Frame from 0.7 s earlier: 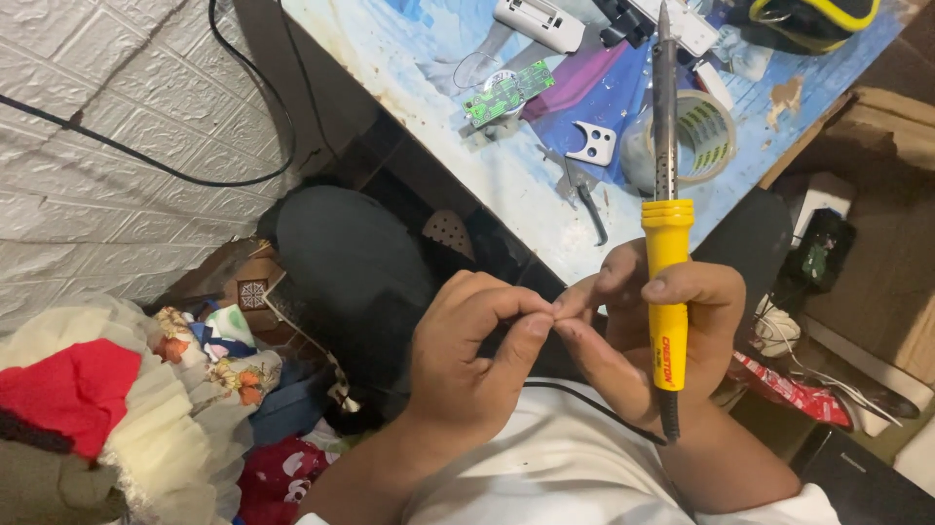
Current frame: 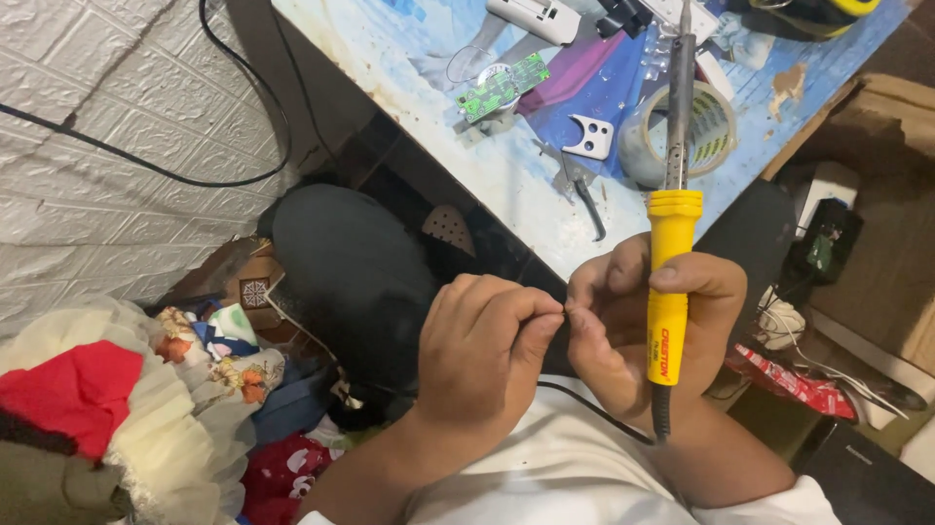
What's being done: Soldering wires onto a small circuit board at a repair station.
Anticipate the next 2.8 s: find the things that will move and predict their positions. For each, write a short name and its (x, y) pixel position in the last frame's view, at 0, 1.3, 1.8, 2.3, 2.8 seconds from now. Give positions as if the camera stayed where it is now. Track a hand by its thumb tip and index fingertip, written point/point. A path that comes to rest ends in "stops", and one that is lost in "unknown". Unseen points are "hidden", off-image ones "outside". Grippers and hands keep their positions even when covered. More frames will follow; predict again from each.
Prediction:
yellow soldering iron: (673, 217) (693, 216) (667, 229) (672, 223) (648, 231)
thin red and black wire: (564, 311) (529, 332) (524, 329) (515, 332) (524, 329)
left hand: (554, 320)/(548, 315) (540, 335)/(537, 340) (535, 332)/(529, 337) (532, 329)/(527, 347) (524, 337)/(519, 352)
right hand: (581, 319)/(661, 286) (590, 314)/(675, 294) (571, 327)/(649, 314) (566, 347)/(648, 310) (566, 316)/(623, 326)

